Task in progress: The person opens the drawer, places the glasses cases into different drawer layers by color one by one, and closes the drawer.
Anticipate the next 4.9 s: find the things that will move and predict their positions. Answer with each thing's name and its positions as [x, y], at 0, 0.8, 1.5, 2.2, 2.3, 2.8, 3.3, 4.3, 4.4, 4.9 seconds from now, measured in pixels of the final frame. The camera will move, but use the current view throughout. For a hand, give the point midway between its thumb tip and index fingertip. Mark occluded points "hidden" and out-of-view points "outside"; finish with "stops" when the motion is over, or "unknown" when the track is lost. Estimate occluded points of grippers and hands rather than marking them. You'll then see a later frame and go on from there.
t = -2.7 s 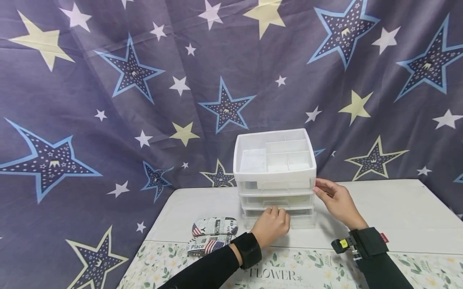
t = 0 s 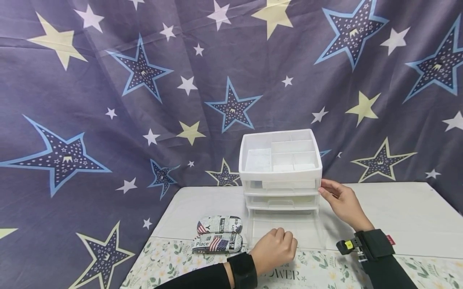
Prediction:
left hand: [278, 239] [277, 246] [279, 247] [267, 251] [262, 250] [236, 239] [218, 240] [215, 242] stops

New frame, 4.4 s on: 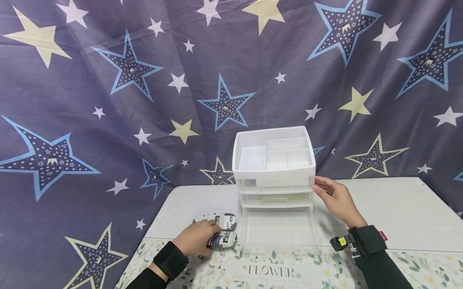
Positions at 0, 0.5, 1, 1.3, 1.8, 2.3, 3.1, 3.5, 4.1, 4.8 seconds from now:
newsprint flag-patterned glasses case: [213, 239] [214, 237] [217, 232] [222, 225] [242, 219] [257, 216] [274, 220] [273, 221] [273, 224] [273, 225]
left hand: [208, 241] [207, 241] [206, 235] [212, 227] [230, 220] [246, 218] [263, 221] [264, 223] [265, 225] [260, 228]

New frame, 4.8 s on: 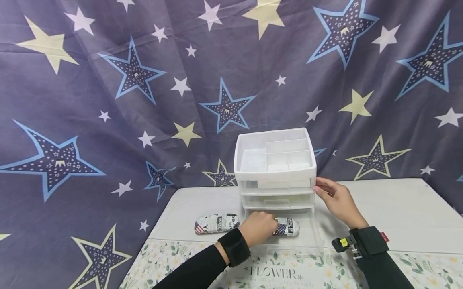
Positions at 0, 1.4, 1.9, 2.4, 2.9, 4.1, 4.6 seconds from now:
newsprint flag-patterned glasses case: [217, 223] [217, 223] [217, 223] [217, 223] [217, 221] [242, 218] [261, 216]
left hand: [262, 229] [241, 215] [223, 215] [215, 223] [212, 223] [231, 218] [254, 216]

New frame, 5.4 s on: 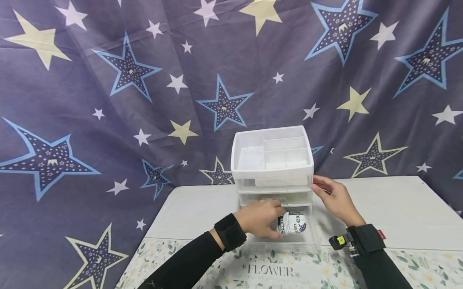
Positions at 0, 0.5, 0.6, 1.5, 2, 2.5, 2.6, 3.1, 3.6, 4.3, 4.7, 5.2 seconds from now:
newsprint flag-patterned glasses case: [279, 223] [274, 230] [274, 230] [273, 231] [273, 232] [274, 234] [274, 234] [271, 229] stops
left hand: [274, 224] [270, 230] [269, 231] [267, 231] [267, 231] [267, 231] [267, 231] [270, 229] [275, 235] [275, 241] [277, 244] [278, 245]

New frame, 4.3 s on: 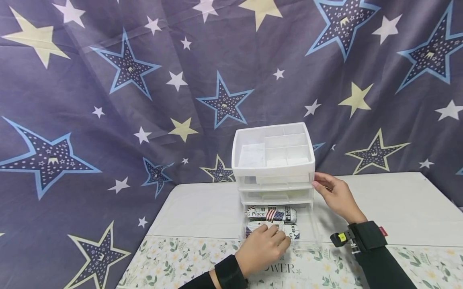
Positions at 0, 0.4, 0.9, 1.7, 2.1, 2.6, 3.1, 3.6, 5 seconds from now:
clear plastic drawer: [279, 227] [279, 227] [279, 227] [279, 227] [279, 226] [279, 223] [279, 220] [278, 217] [277, 211]
left hand: [276, 238] [278, 241] [279, 243] [278, 241] [275, 237] [275, 231] [273, 225] [272, 221] [275, 208]

